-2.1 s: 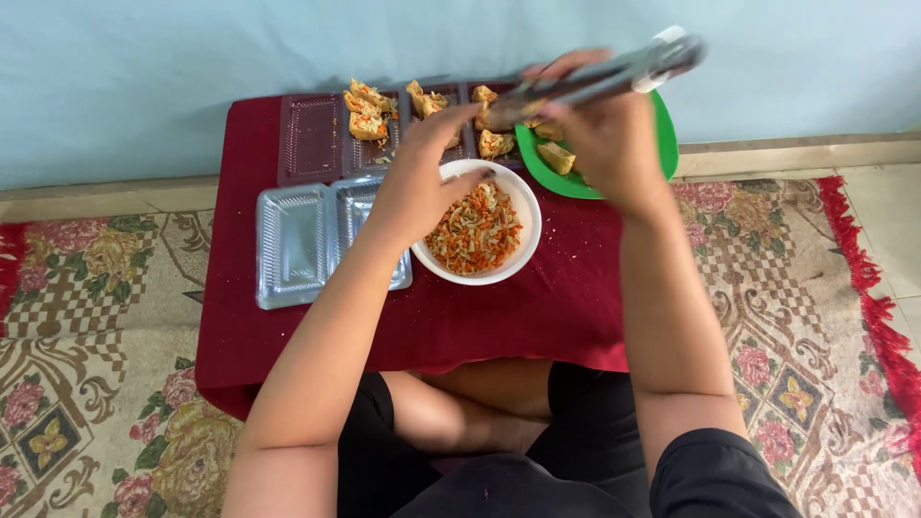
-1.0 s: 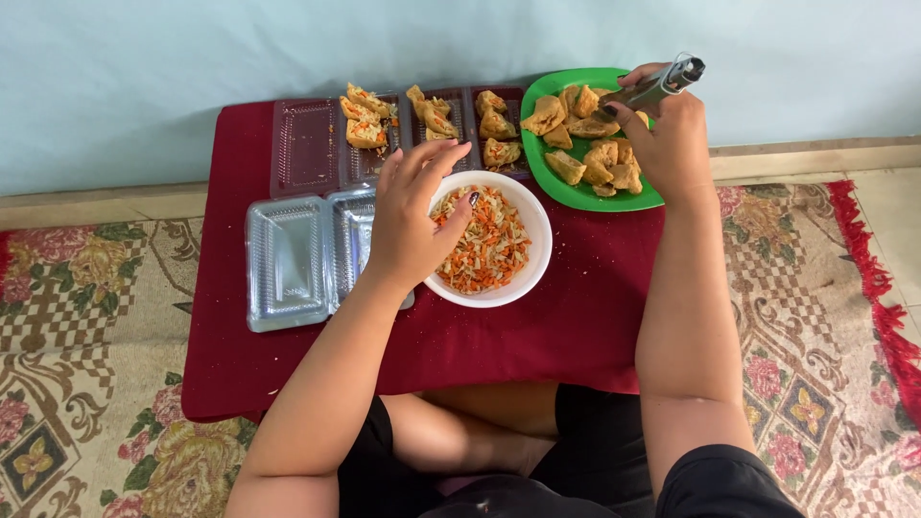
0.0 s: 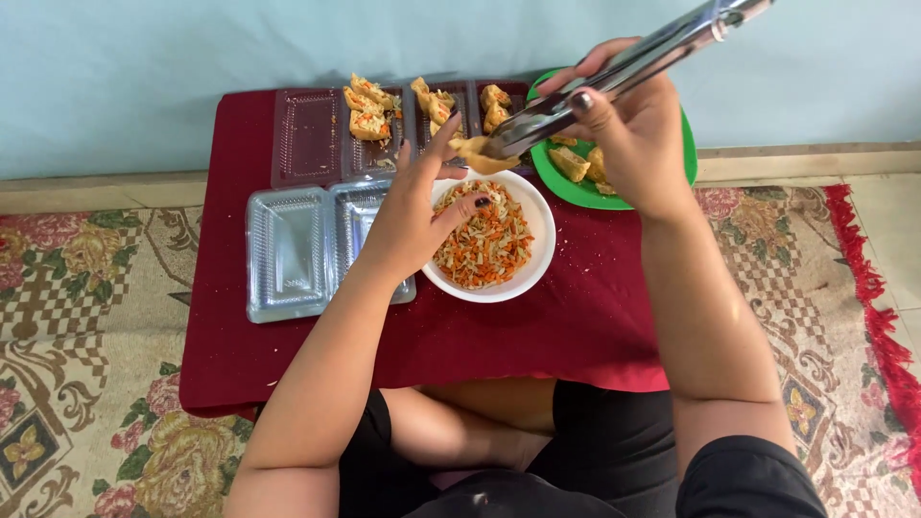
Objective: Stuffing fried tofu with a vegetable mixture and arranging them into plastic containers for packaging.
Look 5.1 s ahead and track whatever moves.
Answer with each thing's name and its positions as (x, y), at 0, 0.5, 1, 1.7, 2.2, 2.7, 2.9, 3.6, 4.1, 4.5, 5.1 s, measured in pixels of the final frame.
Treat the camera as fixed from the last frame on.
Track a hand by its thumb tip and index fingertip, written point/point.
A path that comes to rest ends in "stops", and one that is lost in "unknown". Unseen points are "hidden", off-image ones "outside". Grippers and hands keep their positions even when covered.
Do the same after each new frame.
metal tongs: (626, 75) (615, 88) (536, 153) (529, 157) (516, 170) (588, 131) (579, 136) (578, 123) (511, 185) (512, 182) (504, 182)
fried tofu piece: (479, 154) (417, 140) (432, 160) (425, 157) (424, 156) (443, 176) (443, 181) (429, 161) stops
left hand: (480, 204)/(458, 122) (421, 170)/(422, 126) (441, 177)/(435, 137) (439, 176)/(424, 136) (437, 173)/(425, 139) (452, 194)/(440, 162) (451, 199)/(441, 171) (438, 184)/(423, 154) (440, 182)/(424, 153) (439, 188)/(429, 157) (437, 185)/(419, 134)
right hand: (574, 98)/(591, 68) (570, 104)/(585, 77) (495, 190)/(497, 172) (486, 195)/(493, 182) (486, 198)/(492, 186) (546, 142)/(554, 127) (538, 153)/(547, 131) (530, 149)/(538, 131) (481, 214)/(492, 205) (482, 217)/(485, 199) (476, 216)/(491, 209)

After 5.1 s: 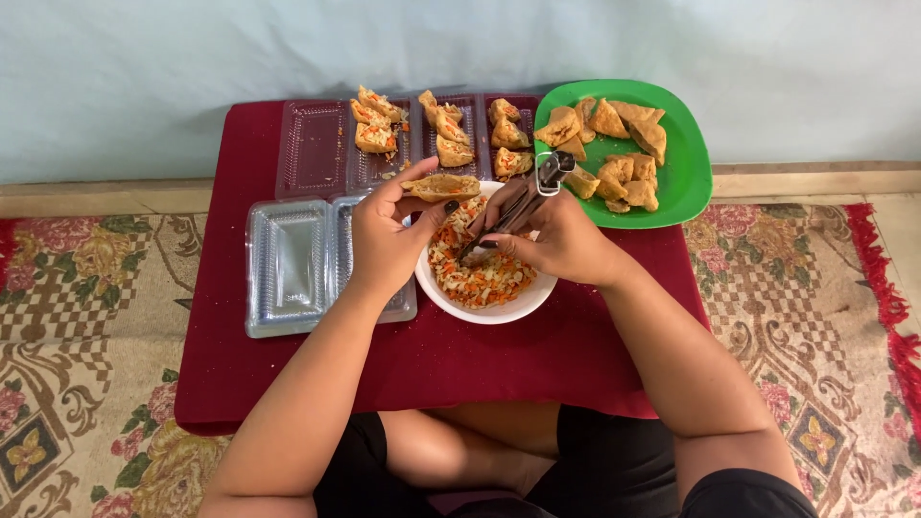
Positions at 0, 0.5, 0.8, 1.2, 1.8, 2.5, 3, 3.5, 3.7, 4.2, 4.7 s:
metal tongs: (520, 209) (624, 152) (606, 160) (619, 157) (551, 188) (552, 186) (532, 198) (627, 148) (597, 167) (646, 146) (561, 185)
fried tofu piece: (440, 186) (454, 199) (457, 202) (452, 191) (439, 181) (445, 185) (445, 184) (452, 196) (458, 210) (455, 190) (442, 182)
left hand: (450, 209)/(433, 157) (462, 220)/(438, 158) (465, 222)/(454, 171) (462, 211)/(449, 170) (452, 198)/(437, 166) (451, 207)/(440, 164) (452, 205)/(441, 167) (461, 221)/(454, 186) (472, 228)/(465, 191) (467, 213)/(455, 180) (451, 201)/(441, 171)
right hand: (490, 243)/(505, 236) (589, 161)/(601, 150) (568, 170)/(583, 153) (578, 164)/(592, 149) (505, 209)/(515, 197) (505, 203)/(517, 191) (493, 217)/(503, 206) (596, 151)/(605, 144) (560, 171)/(574, 157) (614, 143)/(623, 135) (511, 203)/(526, 193)

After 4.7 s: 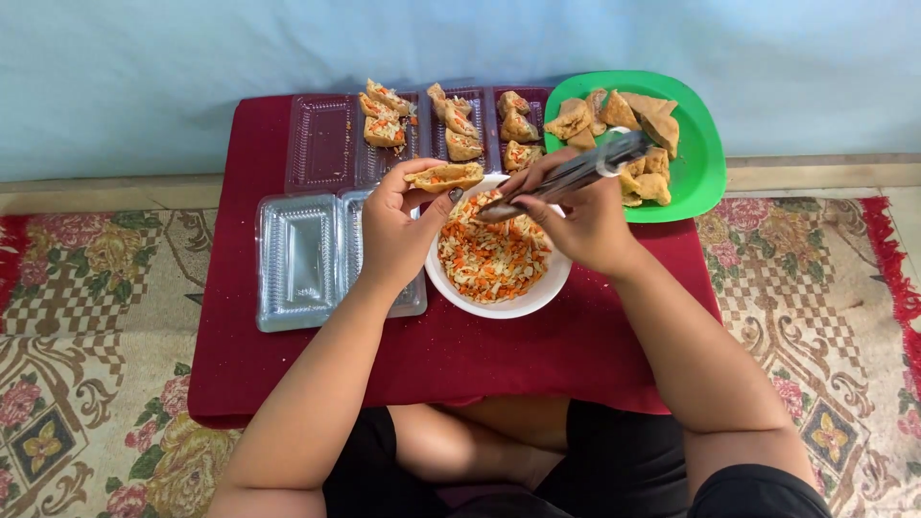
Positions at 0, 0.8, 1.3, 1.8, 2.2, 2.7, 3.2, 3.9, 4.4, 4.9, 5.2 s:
metal tongs: (564, 178) (548, 181) (614, 151) (604, 159) (633, 142) (570, 167) (553, 179) (567, 168) (611, 147) (611, 160) (602, 162)
fried tofu piece: (445, 177) (442, 177) (447, 177) (465, 201) (455, 186) (446, 183) (449, 182) (445, 179) (449, 184) (466, 203) (464, 203)
left hand: (454, 196)/(443, 166) (455, 192)/(444, 162) (456, 200)/(441, 155) (474, 221)/(465, 179) (464, 205)/(454, 171) (461, 200)/(447, 169) (462, 203)/(450, 171) (458, 202)/(447, 169) (458, 207)/(440, 156) (472, 219)/(466, 184) (468, 216)/(465, 184)
right hand: (514, 197)/(529, 188) (509, 207)/(518, 196) (569, 168)/(580, 156) (555, 179)/(569, 158) (595, 150)/(605, 135) (525, 195)/(532, 183) (509, 203)/(516, 191) (520, 191)/(531, 180) (570, 163)/(575, 151) (565, 170)/(581, 150) (554, 176)/(569, 156)

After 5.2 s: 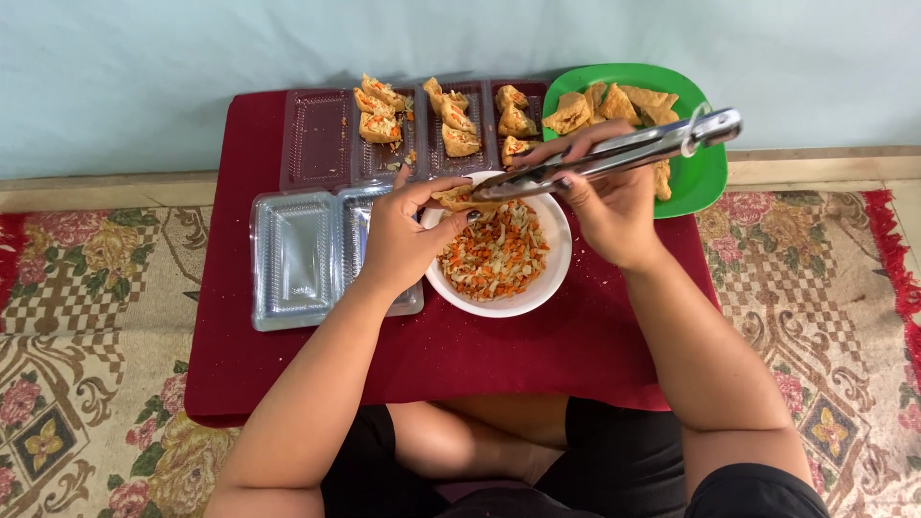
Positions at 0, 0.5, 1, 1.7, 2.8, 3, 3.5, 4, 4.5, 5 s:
metal tongs: (604, 158) (644, 144) (540, 192) (528, 202) (527, 200) (588, 162) (603, 160) (629, 148) (617, 154) (532, 199)
fried tofu piece: (465, 200) (458, 188) (436, 170) (441, 175) (446, 175) (449, 181) (467, 205) (469, 203) (469, 202) (441, 176)
left hand: (469, 213)/(466, 181) (463, 204)/(457, 171) (447, 190)/(435, 156) (448, 193)/(439, 160) (454, 197)/(443, 158) (455, 200)/(445, 157) (474, 218)/(467, 180) (476, 218)/(469, 180) (474, 217)/(466, 182) (453, 192)/(437, 159)
right hand: (556, 173)/(571, 153) (592, 152)/(607, 139) (496, 223)/(511, 212) (491, 233)/(503, 215) (489, 226)/(503, 216) (536, 185)/(550, 174) (561, 172)/(580, 154) (585, 163)/(603, 141) (580, 164)/(594, 144) (497, 221)/(512, 207)

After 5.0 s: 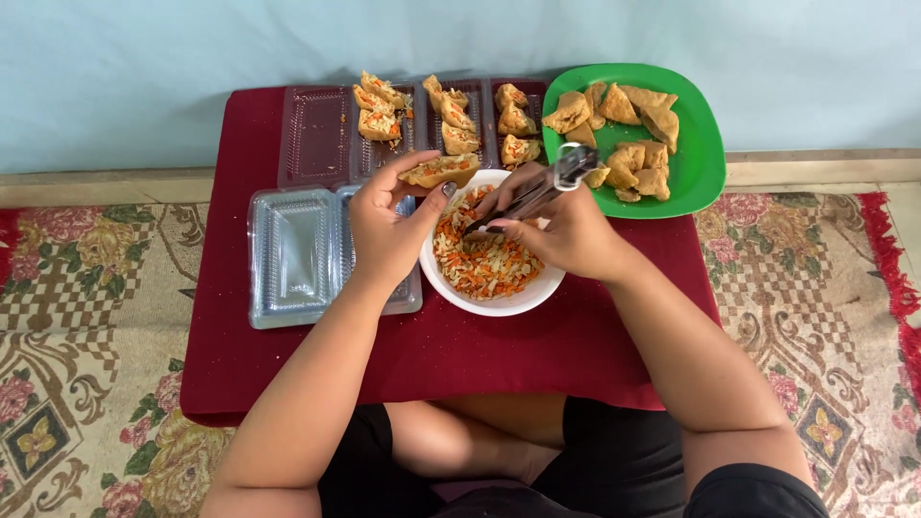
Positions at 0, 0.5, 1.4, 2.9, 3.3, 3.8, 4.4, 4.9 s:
metal tongs: (532, 196) (538, 188) (590, 156) (596, 139) (575, 152) (562, 165) (548, 181) (618, 142)
fried tofu piece: (440, 171) (445, 175) (443, 174) (478, 215) (467, 205) (463, 202) (455, 184) (442, 175)
left hand: (452, 188)/(436, 154) (456, 195)/(443, 160) (452, 196)/(437, 149) (485, 233)/(481, 200) (477, 222)/(470, 187) (475, 220)/(467, 185) (466, 200)/(459, 171) (455, 195)/(428, 137)
right hand: (497, 217)/(513, 204) (492, 215)/(506, 202) (545, 175)/(555, 164) (543, 160)/(570, 139) (519, 180)/(541, 163) (505, 192)/(524, 174) (501, 212)/(515, 190) (576, 165)/(603, 141)

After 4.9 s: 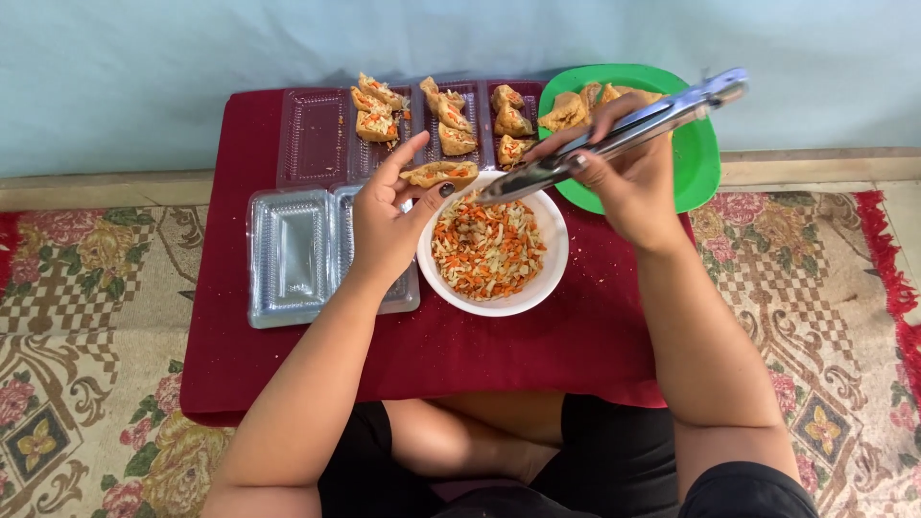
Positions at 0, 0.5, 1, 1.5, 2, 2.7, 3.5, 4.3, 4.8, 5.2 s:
metal tongs: (612, 140) (593, 145) (611, 139) (637, 125) (538, 191) (539, 194) (533, 193) (575, 158) (597, 140) (587, 145)
fried tofu piece: (439, 174) (464, 199) (464, 197) (442, 177) (435, 170) (439, 176) (445, 178) (443, 179) (457, 192) (460, 196)
left hand: (452, 193)/(425, 136) (478, 221)/(464, 157) (472, 216)/(461, 159) (453, 190)/(433, 140) (447, 184)/(427, 139) (453, 190)/(433, 145) (455, 195)/(438, 149) (459, 194)/(437, 145) (467, 216)/(452, 151) (472, 216)/(458, 152)
right hand: (571, 162)/(597, 138) (567, 166)/(590, 138) (580, 144)/(600, 130) (621, 120)/(634, 111) (495, 211)/(514, 192) (505, 228)/(519, 207) (499, 224)/(510, 205) (536, 181)/(553, 164) (577, 157)/(599, 132) (568, 156)/(592, 134)

